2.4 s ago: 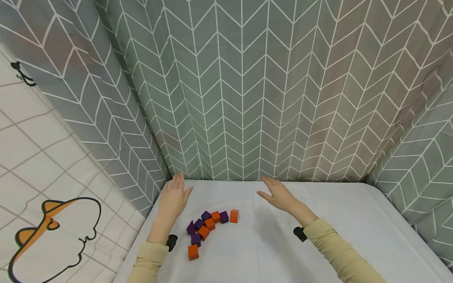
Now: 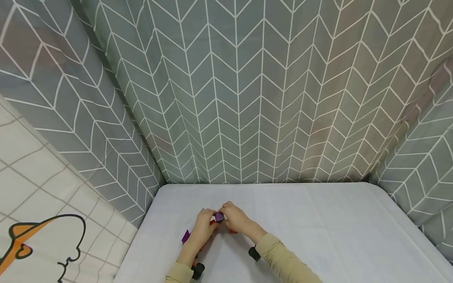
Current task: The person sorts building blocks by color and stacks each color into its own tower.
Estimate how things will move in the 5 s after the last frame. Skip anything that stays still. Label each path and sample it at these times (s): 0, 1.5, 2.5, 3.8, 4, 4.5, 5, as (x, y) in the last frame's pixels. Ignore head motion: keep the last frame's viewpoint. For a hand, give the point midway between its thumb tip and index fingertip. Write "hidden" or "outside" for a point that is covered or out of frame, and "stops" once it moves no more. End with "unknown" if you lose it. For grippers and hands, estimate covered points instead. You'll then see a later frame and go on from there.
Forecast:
purple cube: (219, 217) (221, 256) (223, 261) stops
left hand: (217, 221) (219, 260) (220, 267) stops
right hand: (218, 220) (219, 262) (219, 268) (206, 227) (202, 221) (199, 224) (200, 229)

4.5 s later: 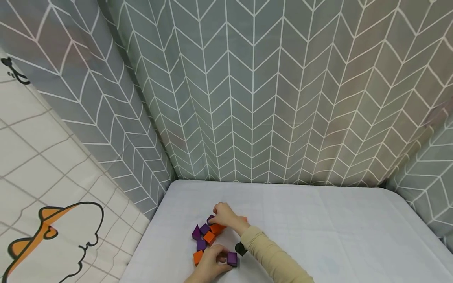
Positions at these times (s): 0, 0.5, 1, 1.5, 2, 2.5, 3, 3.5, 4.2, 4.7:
purple cube: (232, 259) (232, 259) (232, 259) (233, 259) (233, 258) (236, 257) (238, 257) (245, 254) (271, 250) (275, 250)
purple cube: (211, 219) (212, 218) (213, 211) (231, 206) (251, 230) (251, 253) (248, 257) (254, 254) (281, 250) (286, 251)
left hand: (230, 264) (231, 264) (230, 264) (231, 264) (231, 263) (235, 262) (236, 263) (243, 259) (269, 255) (274, 255)
right hand: (209, 220) (210, 225) (211, 216) (228, 210) (247, 234) (247, 257) (242, 264) (249, 261) (274, 256) (280, 257)

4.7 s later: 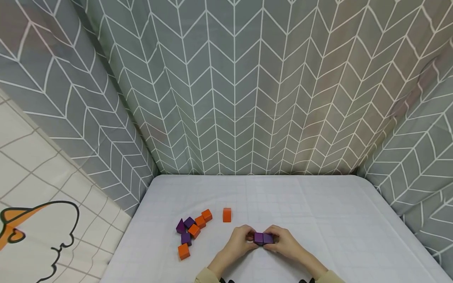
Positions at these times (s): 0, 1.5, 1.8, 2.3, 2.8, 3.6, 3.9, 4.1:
purple cube: (189, 222) (189, 222) (188, 221) (188, 222) (188, 222) (224, 200) (244, 213) (253, 223)
left hand: (257, 243) (189, 222) (187, 225) (187, 227) (187, 226) (225, 205) (245, 217) (254, 229)

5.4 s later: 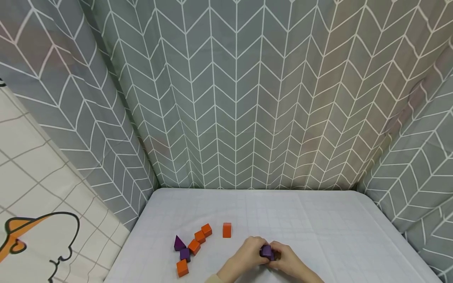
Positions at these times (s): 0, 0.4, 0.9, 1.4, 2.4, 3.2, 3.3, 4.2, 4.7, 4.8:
left hand: (269, 259) (271, 258) (272, 259) (271, 258) (273, 242) (195, 207) (188, 216) (186, 256) stops

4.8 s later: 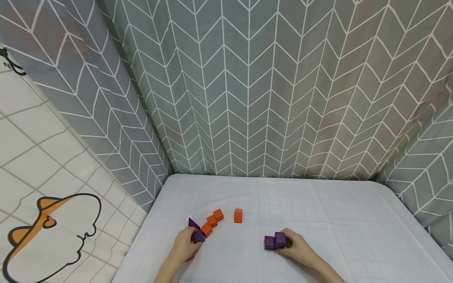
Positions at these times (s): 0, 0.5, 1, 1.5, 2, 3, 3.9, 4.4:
purple cube: (198, 236) (198, 237) (197, 220) (234, 219) (261, 232) (270, 238) stops
left hand: (198, 241) (197, 242) (197, 224) (235, 222) (263, 238) (272, 243) stops

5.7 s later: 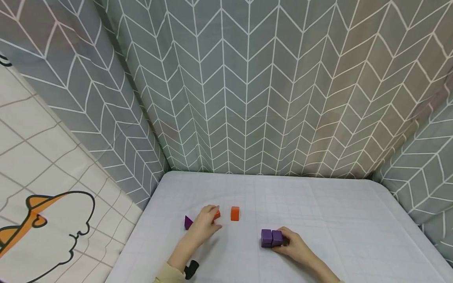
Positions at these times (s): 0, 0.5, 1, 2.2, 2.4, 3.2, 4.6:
purple triangular block: (188, 222) (189, 223) (191, 224) (188, 229) (188, 230) (191, 203) (273, 231)
left hand: (219, 219) (186, 224) (188, 226) (185, 233) (184, 233) (187, 207) (272, 234)

